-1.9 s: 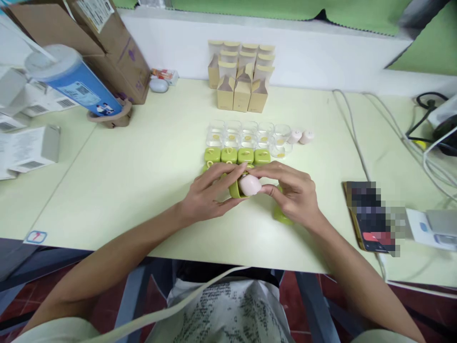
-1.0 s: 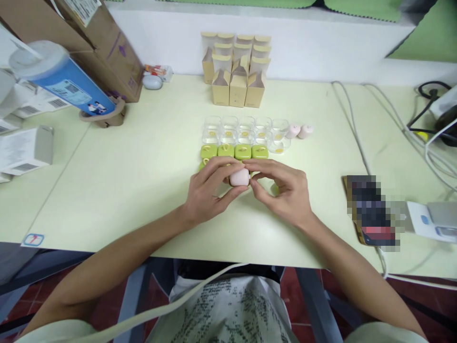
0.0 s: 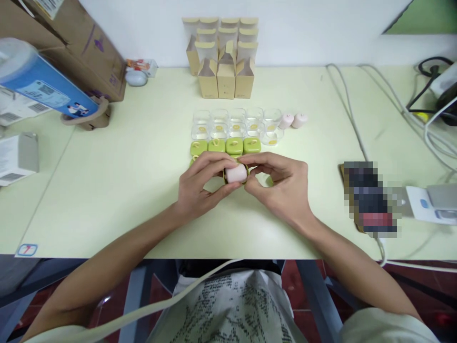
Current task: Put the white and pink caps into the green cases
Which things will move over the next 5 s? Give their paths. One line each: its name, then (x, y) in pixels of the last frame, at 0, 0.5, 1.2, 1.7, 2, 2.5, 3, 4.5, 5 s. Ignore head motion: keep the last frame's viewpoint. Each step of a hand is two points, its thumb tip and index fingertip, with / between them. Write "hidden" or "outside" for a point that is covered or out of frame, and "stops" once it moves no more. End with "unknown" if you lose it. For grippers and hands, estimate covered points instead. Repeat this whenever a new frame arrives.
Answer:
pale pink cap: (236, 173) (234, 174) (237, 172) (236, 180) (238, 183) (236, 180) (237, 178) hidden hidden
green case with loop: (234, 175) (232, 176) (235, 174) (235, 174) (235, 174) (234, 174) (236, 174) (256, 164) (252, 163)
left hand: (241, 184)/(237, 166) (241, 181)/(240, 166) (241, 180)/(244, 164) (242, 181)/(247, 173) (244, 184)/(252, 177) (244, 183)/(244, 176) (242, 185)/(246, 173) (193, 158)/(190, 154) (196, 160)/(196, 157)
right hand: (247, 178)/(237, 163) (247, 176)/(232, 168) (247, 174)/(234, 168) (247, 177)/(232, 169) (248, 177)/(235, 170) (245, 176)/(236, 174) (247, 178)/(241, 175) (261, 175)/(250, 159) (261, 169)/(254, 164)

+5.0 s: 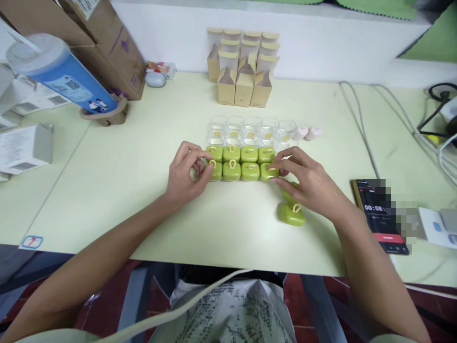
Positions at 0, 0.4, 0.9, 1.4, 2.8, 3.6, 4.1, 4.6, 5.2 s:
green case with loop: (291, 215) (291, 215) (291, 215) hidden (233, 190) (248, 188) (253, 188) (252, 181) (294, 158)
pale pink cap: (313, 132) (313, 132) (313, 132) (345, 122) (244, 188) (239, 184) (244, 187) (238, 178) hidden
left hand: (211, 163)/(212, 160) (212, 162)/(210, 159) (270, 222)/(286, 220) (281, 235)/(290, 230) (250, 210)/(237, 175) (245, 196)/(248, 175) (249, 198)/(259, 184) (244, 196)/(242, 171) (199, 145)/(197, 141)
right hand: (276, 178)/(268, 172) (273, 177)/(266, 161) (311, 141)/(317, 120) (343, 124)/(352, 109) (246, 198)/(246, 177) (252, 192)/(240, 175) (256, 191)/(242, 177) (241, 198)/(241, 165) (292, 165)/(289, 151)

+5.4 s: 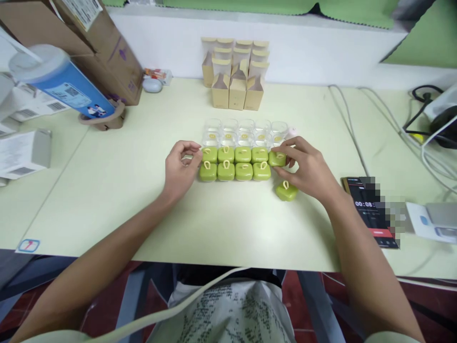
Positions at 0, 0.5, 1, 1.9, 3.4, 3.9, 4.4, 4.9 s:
green case with loop: (277, 158) (276, 156) (277, 160) (279, 169) (278, 157) stops
green case with loop: (286, 191) (286, 191) (286, 191) (290, 204) (261, 208) (250, 186) stops
pale pink cap: (292, 132) (292, 132) (292, 132) (294, 164) (296, 162) (314, 158) (303, 162) (296, 163)
left hand: (201, 152)/(198, 149) (203, 153)/(201, 151) (245, 190)/(254, 191) (287, 216)/(295, 212) (260, 216)/(264, 213) (257, 199)/(257, 176) stops
right hand: (277, 166)/(270, 154) (277, 165)/(271, 147) (294, 146)/(292, 125) (280, 177)/(280, 162) (279, 165)/(279, 156) (287, 165)/(296, 154) (283, 166)/(279, 151) (279, 166)/(277, 149)

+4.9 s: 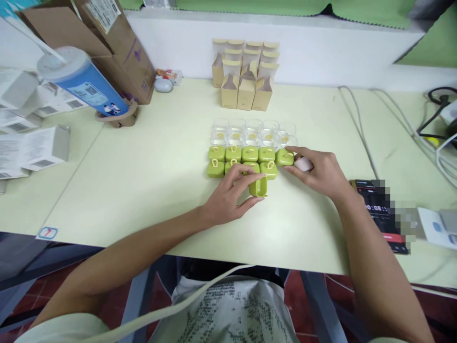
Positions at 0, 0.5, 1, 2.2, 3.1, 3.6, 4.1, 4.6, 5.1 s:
green case with loop: (258, 187) (256, 181) (258, 185) (253, 174) (253, 176) (251, 178) (251, 176) (256, 180) (256, 177)
pale pink cap: (303, 164) (319, 156) (307, 162) (267, 174) (266, 176) (260, 177) (251, 171) (256, 179) (254, 177)
left hand: (263, 197)/(266, 176) (261, 192)/(262, 169) (262, 196)/(264, 172) (259, 191)/(258, 161) (259, 193)/(259, 161) (262, 198)/(257, 167) (262, 192)/(259, 166) (259, 188)/(265, 173) (258, 188)/(262, 169)
right hand: (285, 166)/(284, 149) (293, 158)/(302, 151) (288, 162)/(293, 163) (270, 185)/(271, 165) (270, 185)/(268, 167) (262, 187)/(264, 168) (258, 184)/(253, 165) (266, 183)/(252, 173) (263, 182)/(252, 170)

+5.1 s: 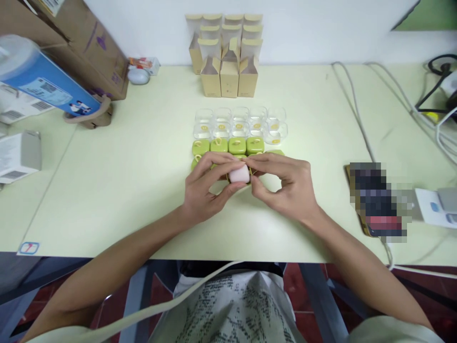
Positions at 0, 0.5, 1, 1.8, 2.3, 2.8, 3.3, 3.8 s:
green case with loop: (240, 174) (302, 123) (300, 166) (296, 181) (296, 181) (296, 181) (296, 181) (297, 173)
pale pink cap: (239, 173) (286, 130) hidden hidden hidden hidden hidden hidden
left hand: (244, 185)/(246, 165) (245, 191)/(257, 185) (232, 177)/(242, 177) (188, 130)/(195, 134) (191, 134)/(198, 136) (192, 135)/(198, 137) (195, 133)/(200, 138) (188, 127)/(193, 136)
right hand: (250, 178)/(237, 166) (287, 144)/(297, 115) (292, 170)/(295, 158) (290, 147)/(277, 149) (279, 145)/(275, 146) (278, 144)/(274, 142) (279, 140)/(274, 136) (294, 185)/(291, 170)

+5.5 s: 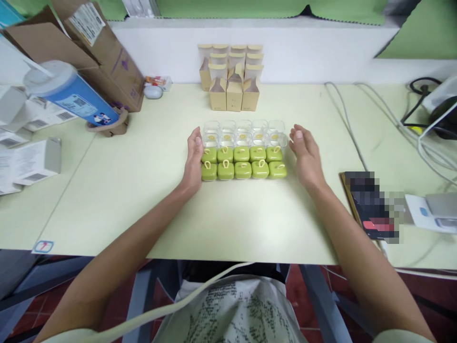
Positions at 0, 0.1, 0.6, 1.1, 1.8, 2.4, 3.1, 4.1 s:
left hand: (196, 138)/(201, 128) (195, 137)/(201, 127) (194, 133)/(201, 122) (197, 132)/(201, 121) (225, 137)/(227, 138) (226, 137)/(230, 135) (211, 135)/(218, 116) (178, 148)/(181, 152)

